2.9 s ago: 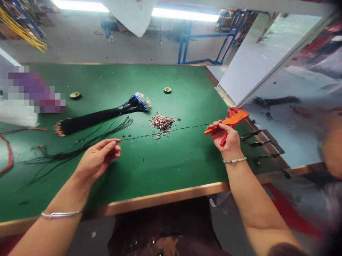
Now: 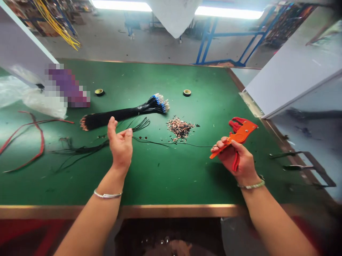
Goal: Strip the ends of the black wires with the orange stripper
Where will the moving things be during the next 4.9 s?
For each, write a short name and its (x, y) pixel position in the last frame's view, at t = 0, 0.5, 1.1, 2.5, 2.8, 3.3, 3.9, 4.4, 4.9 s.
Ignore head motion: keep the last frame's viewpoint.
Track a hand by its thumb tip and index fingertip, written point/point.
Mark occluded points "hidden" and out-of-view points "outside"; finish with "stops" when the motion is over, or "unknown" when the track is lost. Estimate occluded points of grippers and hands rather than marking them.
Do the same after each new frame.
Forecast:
orange wire stripper: (238, 137) (239, 137) (245, 137) (232, 138) (232, 138) (229, 139) (222, 140) (185, 135) (183, 136)
single black wire: (166, 144) (167, 155) (165, 136) (146, 141) (144, 141) (151, 141) (150, 152) (139, 145) (141, 144)
left hand: (129, 130)/(113, 117) (170, 157)/(171, 157) (146, 139)/(145, 139) (143, 137)/(140, 136) (143, 138)/(141, 143) (175, 140)/(176, 142) (177, 148)/(176, 148) (166, 138)/(165, 140) (167, 141)/(168, 142)
right hand: (231, 141)/(226, 141) (233, 142)/(229, 143) (234, 144)/(234, 141) (224, 145)/(224, 141) (224, 145)/(223, 141) (221, 145)/(219, 142) (211, 158)/(209, 148) (180, 152)/(176, 142) (175, 155)/(172, 143)

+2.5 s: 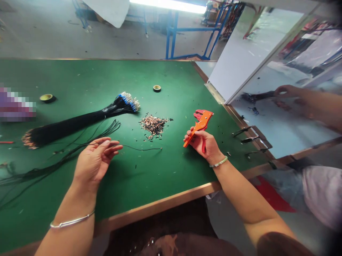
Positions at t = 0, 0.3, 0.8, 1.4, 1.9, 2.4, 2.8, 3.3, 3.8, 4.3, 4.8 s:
orange wire stripper: (200, 125) (200, 126) (198, 127) (191, 129) (157, 130) (154, 132) (153, 134) (153, 136) (154, 136) (164, 128) (165, 129)
single black wire: (118, 145) (115, 145) (123, 144) (122, 156) (107, 151) (108, 150) (107, 152) (108, 153) (109, 155) (104, 153) (106, 148)
left hand: (112, 141)/(108, 140) (113, 143)/(111, 148) (151, 138)/(152, 139) (151, 145)/(151, 146) (136, 137)/(137, 139) (137, 140)/(140, 141) (141, 144)/(143, 144) (143, 145)/(144, 146) (144, 145)/(145, 145) (139, 141)/(142, 138) (138, 139)/(141, 137)
right hand: (195, 133)/(194, 129) (194, 133)/(194, 129) (192, 134)/(190, 131) (185, 147)/(181, 138) (155, 149)/(149, 139) (150, 152)/(145, 141) (147, 156)/(149, 151) (143, 151)/(150, 154) (143, 150)/(153, 153) (157, 140)/(155, 138) (162, 141)/(155, 137)

